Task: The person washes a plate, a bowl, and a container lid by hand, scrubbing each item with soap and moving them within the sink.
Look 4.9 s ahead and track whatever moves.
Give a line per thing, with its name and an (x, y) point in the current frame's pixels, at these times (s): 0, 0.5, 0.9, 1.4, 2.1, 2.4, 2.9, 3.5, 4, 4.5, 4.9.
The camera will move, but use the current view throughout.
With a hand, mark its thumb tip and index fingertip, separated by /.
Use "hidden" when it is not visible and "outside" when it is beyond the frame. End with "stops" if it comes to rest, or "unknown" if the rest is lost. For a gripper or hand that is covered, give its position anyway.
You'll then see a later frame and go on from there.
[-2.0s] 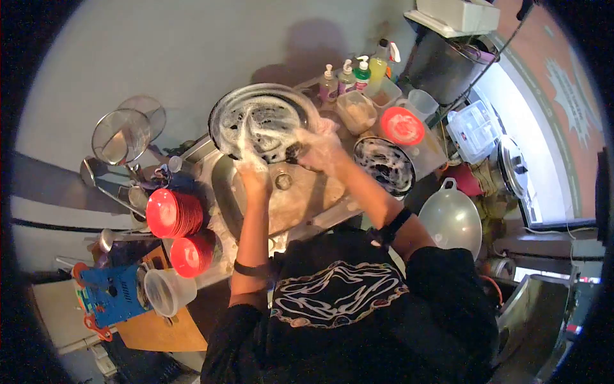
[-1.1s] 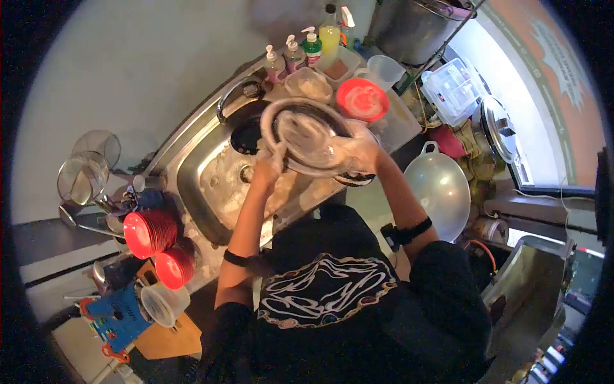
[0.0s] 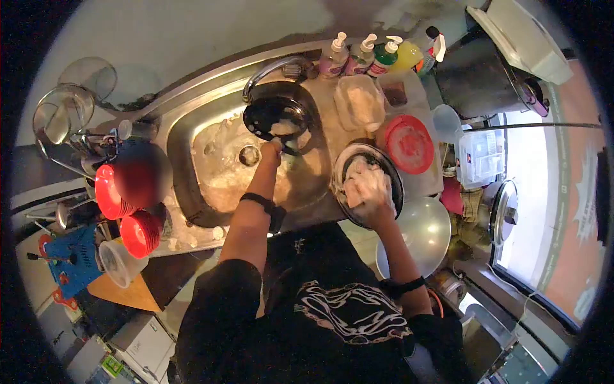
black oval plate: (272, 117) (267, 130) (234, 169) (210, 223) (234, 162) (213, 178) (208, 168) (202, 180) (195, 192) (162, 211) (220, 195)
soapy pink sponge: (355, 190) (363, 173) (361, 93) (359, 93) (275, 109) (272, 121) (223, 152) (205, 189) (205, 184) (171, 208) (218, 189)
left hand: (275, 143)/(278, 142) (269, 138)/(264, 141) (226, 177)/(221, 177) (202, 232)/(195, 226) (209, 164)/(221, 160) (197, 183)/(200, 179) (194, 174)/(196, 169) (187, 188)/(196, 174) (190, 190)/(191, 178) (145, 224)/(146, 210) (195, 186)/(199, 169)
right hand: (352, 189)/(354, 181) (362, 181)/(360, 170) (353, 97)/(355, 92) (357, 102)/(357, 100) (266, 116)/(263, 104) (261, 131)/(256, 117) (215, 166)/(208, 132) (217, 198)/(192, 179) (221, 190)/(203, 168) (256, 158)/(261, 153) (216, 205)/(202, 184)

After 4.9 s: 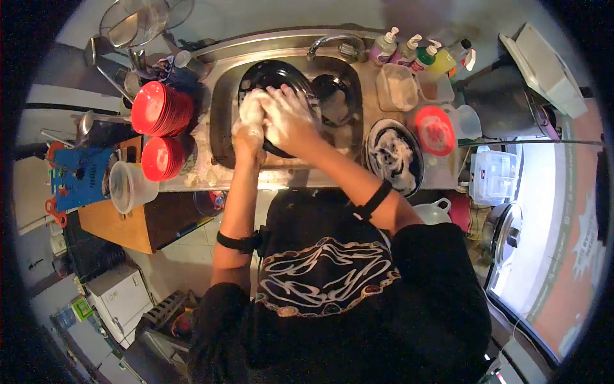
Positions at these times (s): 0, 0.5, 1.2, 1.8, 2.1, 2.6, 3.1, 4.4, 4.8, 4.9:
black oval plate: (279, 106) (230, 126) (261, 115) (209, 72) (205, 58) (232, 94) (225, 119) (208, 121) (201, 88) (198, 88)
soapy pink sponge: (273, 108) (238, 141) (227, 86) (248, 33) (234, 108) (228, 127) (215, 90) (196, 70) (181, 121) (201, 129)
left hand: (253, 101)/(257, 93) (203, 128)/(209, 122) (231, 120)/(240, 105) (185, 82)/(187, 65) (189, 76)/(197, 64) (191, 77)/(217, 75) (188, 92)/(201, 107) (185, 100)/(200, 102) (171, 88)/(187, 83) (166, 86)/(185, 80)
right hand: (265, 122)/(261, 100) (244, 152)/(237, 140) (232, 96)/(218, 82) (223, 44)/(235, 35) (223, 82)/(228, 85) (226, 138)/(222, 125) (212, 116)/(201, 94) (186, 87)/(191, 63) (178, 133)/(175, 117) (194, 141)/(189, 125)

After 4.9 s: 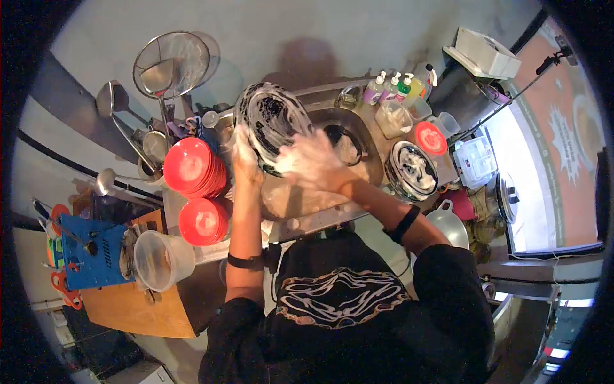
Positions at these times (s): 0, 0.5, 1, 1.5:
black oval plate: (273, 129) (288, 121) (332, 123) (313, 101)
soapy pink sponge: (296, 158) (321, 140) (350, 71) (362, 88)
left hand: (238, 126)/(256, 122) (248, 121)/(269, 115) (312, 133)/(312, 124) (290, 104)/(281, 101)
right hand: (288, 171)/(281, 156) (314, 153)/(308, 134) (336, 82)/(335, 76) (353, 94)/(344, 91)

